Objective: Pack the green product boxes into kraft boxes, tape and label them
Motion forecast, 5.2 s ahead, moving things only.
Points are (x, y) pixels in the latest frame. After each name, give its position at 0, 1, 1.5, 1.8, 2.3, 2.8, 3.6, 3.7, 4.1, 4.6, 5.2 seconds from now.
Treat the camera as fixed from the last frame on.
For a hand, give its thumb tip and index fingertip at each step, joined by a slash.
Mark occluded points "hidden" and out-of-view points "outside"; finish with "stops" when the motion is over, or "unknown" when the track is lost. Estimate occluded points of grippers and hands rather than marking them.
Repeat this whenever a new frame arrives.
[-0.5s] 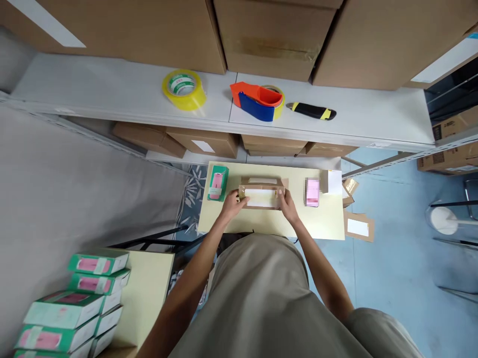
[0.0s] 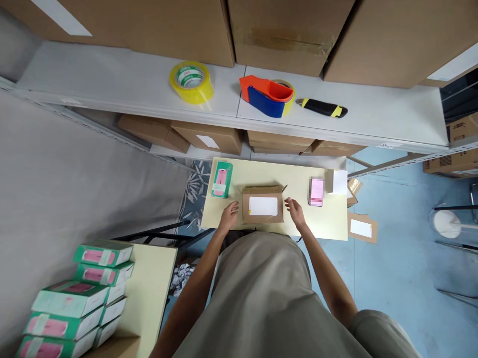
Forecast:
small kraft box: (263, 205) (250, 219) (168, 289) (136, 315) (132, 315) (126, 319) stops
crumpled white paper wad: hidden hidden hidden hidden hidden outside (129, 312) stops
left hand: (240, 212)/(243, 202) (231, 230)/(220, 210) (157, 318)/(150, 306) unknown
right hand: (288, 197)/(283, 201) (265, 206)/(275, 199) (168, 255)/(192, 240) (118, 294)/(150, 274) (118, 301)/(140, 274) (128, 301)/(122, 291) (116, 296)/(121, 287) stops

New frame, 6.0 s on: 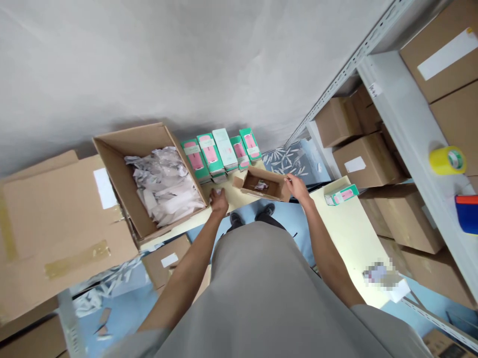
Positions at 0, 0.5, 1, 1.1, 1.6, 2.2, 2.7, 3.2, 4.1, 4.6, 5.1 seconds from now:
small kraft box: (264, 185) (260, 188) (274, 202) (287, 207) (339, 235) (351, 236) (358, 236) (374, 242) (355, 235) (354, 235) (351, 233)
green product box: (341, 195) (341, 195) (341, 195) (341, 195) (341, 195) (341, 195) (343, 192) (344, 205) (345, 231) stops
crumpled white paper wad: (261, 185) (259, 188) (273, 199) (285, 206) (334, 234) (346, 238) (354, 238) (371, 244) hidden hidden hidden
crumpled white paper wad: (217, 192) (246, 187) (267, 192) (280, 196) (330, 223) (342, 228) (354, 228) (371, 236) hidden hidden hidden
left hand: (228, 201)/(225, 190) (251, 191)/(247, 180) (260, 202)/(259, 188) (270, 204)/(271, 193) (320, 218)/(321, 207) (337, 220)/(335, 219) (345, 203)/(344, 191) unknown
right hand: (286, 179)/(283, 179) (278, 183)/(275, 182) (298, 207)/(295, 213) (309, 217)/(307, 224) (369, 245)/(362, 250) (379, 245)/(372, 245) (380, 247)/(376, 244) (394, 264)/(387, 259) (354, 252)/(365, 242) (356, 252)/(362, 248) unknown

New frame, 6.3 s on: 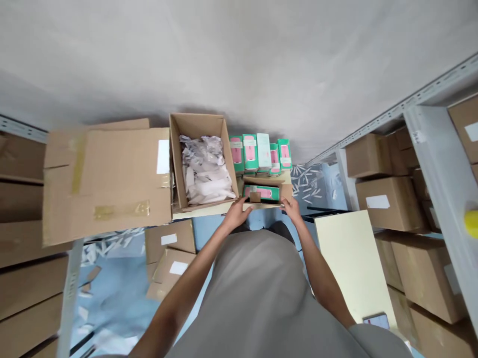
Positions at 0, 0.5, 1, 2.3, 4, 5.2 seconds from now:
small kraft box: (263, 192) (260, 189) (260, 189) (260, 189) (367, 269) (377, 271)
green product box: (262, 193) (260, 192) (258, 191) (260, 191) (355, 265) hidden
crumpled white paper wad: hidden hidden (187, 148) (258, 191) (358, 261) (365, 268)
crumpled white paper wad: hidden hidden hidden (212, 152) (349, 255) (361, 254)
left hand: (256, 206)/(253, 198) (213, 152)/(208, 152) (196, 147)/(198, 151) (223, 155)/(214, 147) (344, 257)/(349, 248) (353, 265)/(363, 244)
right hand: (282, 196)/(282, 193) (278, 194)/(277, 194) (278, 194)/(277, 195) (278, 195)/(276, 194) (370, 287)/(365, 285) (364, 280)/(364, 273)

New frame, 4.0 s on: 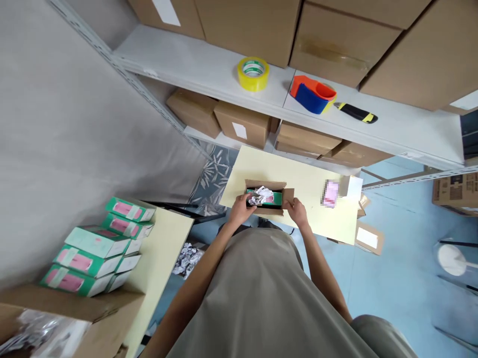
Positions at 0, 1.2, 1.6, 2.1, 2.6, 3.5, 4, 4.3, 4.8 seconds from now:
small kraft box: (265, 198) (266, 192) (267, 194) (263, 195) (263, 196) (276, 195) stops
orange and blue tape dispenser: (313, 95) (313, 95) (313, 95) (313, 95) (313, 95) (308, 92) (282, 173) (276, 196) (275, 206)
left hand: (254, 207)/(251, 195) (258, 207)/(250, 182) (252, 195)/(253, 188) (247, 194)/(248, 193) (246, 193)/(246, 193) (304, 122)/(306, 115) (278, 190)/(275, 189) (262, 191)/(261, 190) (263, 192)/(263, 195)
right hand: (286, 199)/(287, 199) (272, 207)/(272, 198) (282, 199)/(282, 190) (281, 197)/(277, 198) (281, 199)/(275, 198) (307, 100)/(309, 95) (282, 182)/(280, 183) (276, 204)/(275, 203) (281, 213)/(283, 211)

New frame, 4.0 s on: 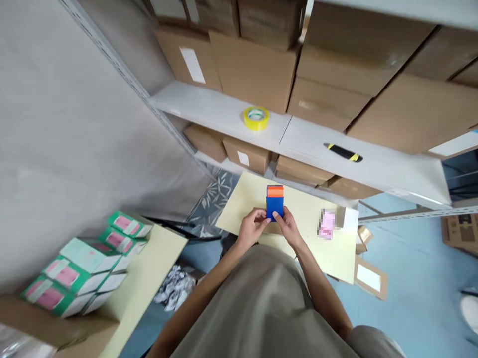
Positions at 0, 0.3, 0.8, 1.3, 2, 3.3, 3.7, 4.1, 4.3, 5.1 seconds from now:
orange and blue tape dispenser: (275, 202) (268, 224) (267, 233) (270, 231) (279, 223) (307, 230) (304, 226) (301, 149) (296, 128) (302, 135)
left hand: (270, 218)/(267, 216) (254, 217)/(255, 216) (256, 218)/(256, 221) (249, 220)/(249, 223) (249, 216)/(248, 217) (264, 216)/(264, 207) (264, 215)/(265, 206) (292, 169)/(301, 154) (297, 158)/(303, 139) (267, 223)/(258, 213)
right hand: (274, 210)/(273, 211) (268, 232)/(267, 230) (272, 241)/(275, 239) (270, 232)/(275, 234) (273, 223)/(283, 225) (300, 231)/(310, 230) (302, 222)/(305, 224) (301, 159)/(308, 155) (298, 138)/(301, 133) (282, 222)/(291, 217)

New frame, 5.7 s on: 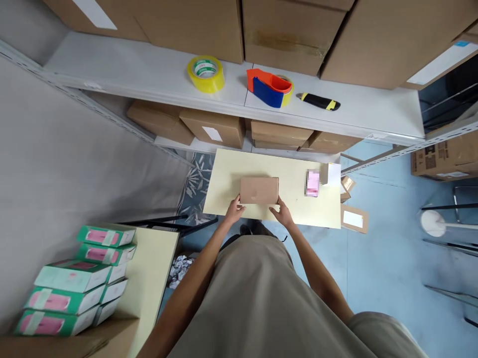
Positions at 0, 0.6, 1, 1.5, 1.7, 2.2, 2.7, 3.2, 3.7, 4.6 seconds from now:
small kraft box: (259, 191) (260, 200) (264, 205) (265, 196) stops
right hand: (271, 207)/(276, 193) (277, 210)/(280, 199) (283, 201)/(282, 195) (318, 182)/(317, 175) (328, 181)/(328, 173) (329, 179)/(326, 173) (323, 177)/(327, 163) (320, 177)/(325, 166) (326, 175)/(326, 168) (337, 195)/(334, 198)

